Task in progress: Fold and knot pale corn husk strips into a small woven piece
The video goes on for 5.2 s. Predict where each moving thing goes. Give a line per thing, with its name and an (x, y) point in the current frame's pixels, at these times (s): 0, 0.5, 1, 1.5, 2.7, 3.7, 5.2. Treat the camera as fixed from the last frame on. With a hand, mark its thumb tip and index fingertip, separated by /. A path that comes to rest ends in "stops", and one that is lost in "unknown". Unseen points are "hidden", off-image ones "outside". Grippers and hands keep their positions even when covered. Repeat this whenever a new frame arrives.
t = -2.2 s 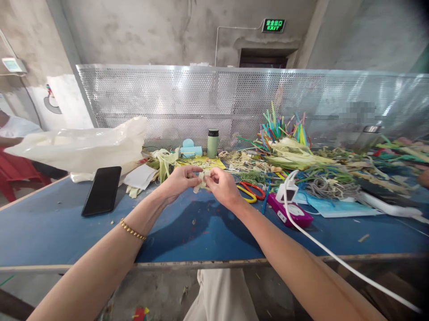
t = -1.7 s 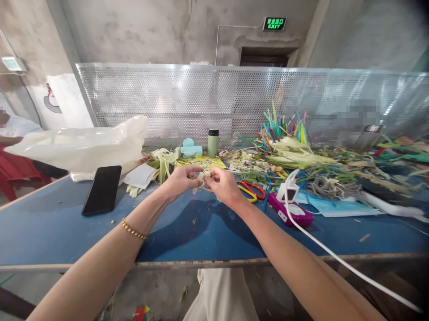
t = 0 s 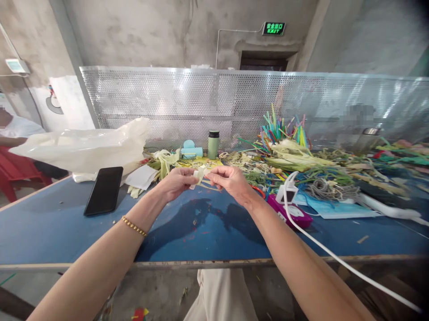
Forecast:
pale woven corn husk strips: (200, 175) (204, 178) (203, 180) (203, 180) (208, 190) (207, 181) (203, 175)
left hand: (204, 182)/(204, 177) (206, 183)/(202, 174) (205, 186)/(201, 174) (206, 185)/(203, 175) (212, 201)/(203, 194) (212, 187)/(209, 186) (208, 178)/(201, 182)

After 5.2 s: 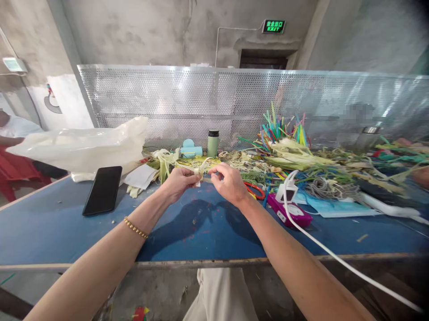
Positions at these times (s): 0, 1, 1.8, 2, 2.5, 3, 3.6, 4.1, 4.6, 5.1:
pale woven corn husk strips: (202, 175) (202, 174) (199, 176) (198, 175) (199, 174) (204, 179) (206, 184) (207, 190) (203, 186) (204, 185)
left hand: (207, 177)/(201, 181) (208, 179)/(199, 185) (203, 175)/(198, 176) (201, 173)/(197, 172) (204, 174)/(198, 176) (210, 181)/(207, 182) (212, 185)/(209, 186) (208, 192)/(205, 193) (207, 191)/(205, 193) (212, 192)/(208, 191)
right hand: (214, 176)/(209, 177) (216, 167)/(220, 171) (204, 185)/(205, 192) (205, 187)/(206, 193) (205, 175)/(207, 185) (207, 173)/(206, 178) (208, 174)/(213, 182) (210, 170)/(213, 178) (204, 182)/(204, 185) (203, 178)/(205, 182)

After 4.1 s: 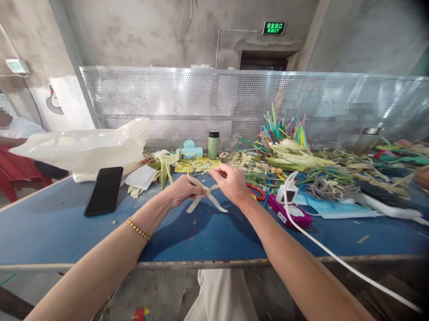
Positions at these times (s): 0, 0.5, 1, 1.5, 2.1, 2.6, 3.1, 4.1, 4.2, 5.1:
pale woven corn husk strips: (206, 191) (203, 186) (204, 186) (203, 185) (202, 185) (198, 178) (200, 184) (204, 184) (203, 184) (200, 182)
left hand: (208, 193)/(205, 193) (207, 192)/(205, 193) (212, 192)/(208, 192) (208, 184)/(202, 187) (206, 187)/(201, 188) (204, 182)/(196, 182) (208, 187)/(200, 188) (210, 186)/(202, 191) (211, 188)/(202, 192) (206, 177)/(198, 183)
right hand: (210, 170)/(213, 178) (204, 182)/(204, 185) (203, 178)/(204, 182) (208, 184)/(204, 189) (207, 184)/(204, 186) (205, 180)/(201, 181) (207, 186)/(205, 188) (201, 178)/(206, 182) (201, 178)/(206, 181) (205, 184)/(205, 184)

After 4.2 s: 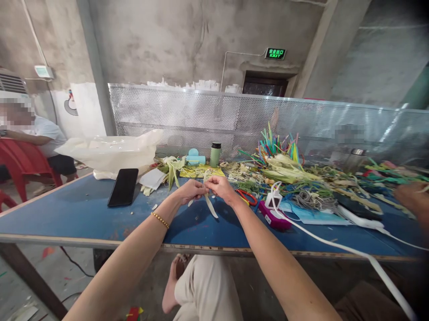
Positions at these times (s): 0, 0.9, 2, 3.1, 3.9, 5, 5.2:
pale woven corn husk strips: (205, 188) (203, 186) (198, 183) (202, 182) (202, 181) stops
left hand: (212, 192)/(204, 195) (208, 182)/(200, 187) (201, 176)/(199, 178) stops
right hand: (204, 183)/(208, 186) (207, 188)/(207, 189) (201, 185)/(204, 194) (203, 185)/(203, 191) (207, 178)/(209, 184) (212, 177)/(212, 182) (214, 177)/(213, 182)

